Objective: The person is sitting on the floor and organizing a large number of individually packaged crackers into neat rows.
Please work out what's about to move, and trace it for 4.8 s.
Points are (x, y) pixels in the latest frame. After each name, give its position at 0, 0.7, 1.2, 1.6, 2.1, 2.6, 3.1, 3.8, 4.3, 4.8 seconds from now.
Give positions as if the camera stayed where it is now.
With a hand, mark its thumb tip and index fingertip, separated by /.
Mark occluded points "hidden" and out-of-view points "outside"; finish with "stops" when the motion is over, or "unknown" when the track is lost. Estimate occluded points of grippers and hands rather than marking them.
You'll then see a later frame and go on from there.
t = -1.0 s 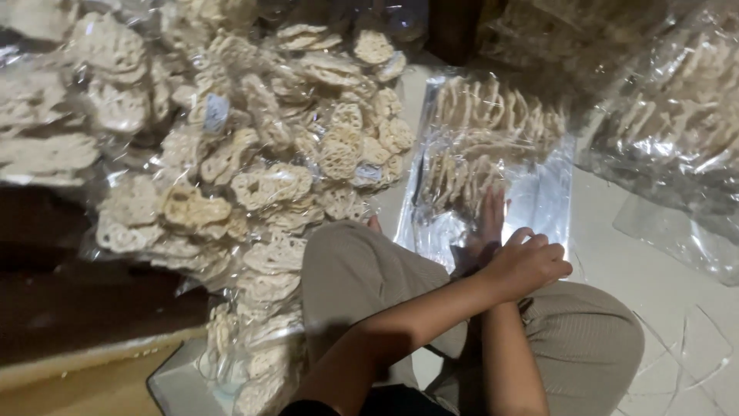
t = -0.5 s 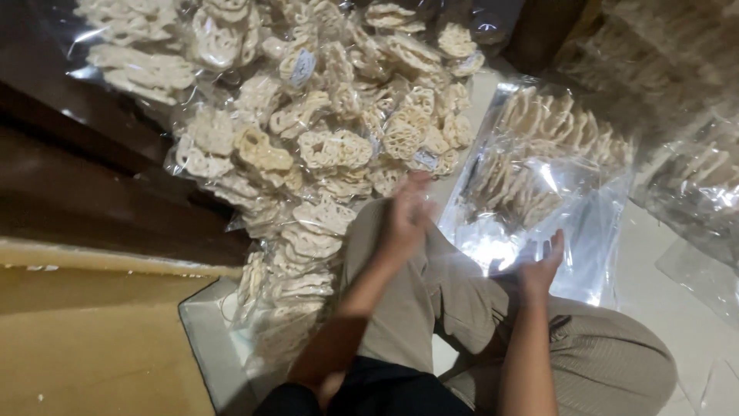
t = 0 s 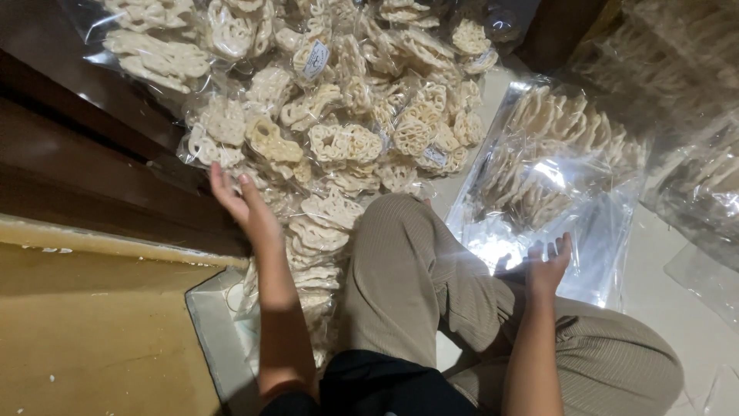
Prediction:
clear packet of yellowish crackers: (276, 144) (276, 144) (269, 123) (361, 92) (522, 126) (543, 169) (545, 182) (491, 151) (493, 159) (501, 162)
left hand: (247, 175)/(215, 164) (271, 155)/(262, 150) (301, 148)/(261, 134) (389, 136)/(343, 103) (470, 138)/(479, 121) (468, 152)/(507, 147) (500, 174)/(515, 164) (492, 176)/(480, 168) (500, 182)/(493, 164) (506, 181)/(496, 157)
right hand: (532, 245)/(569, 235) (530, 245)/(565, 237) (529, 245)/(565, 237) (529, 251)/(555, 244) (537, 265)/(540, 254) (561, 207)/(570, 198) (535, 210)/(576, 187) (504, 235)/(524, 205) (499, 225)/(515, 217) (498, 228)/(507, 231)

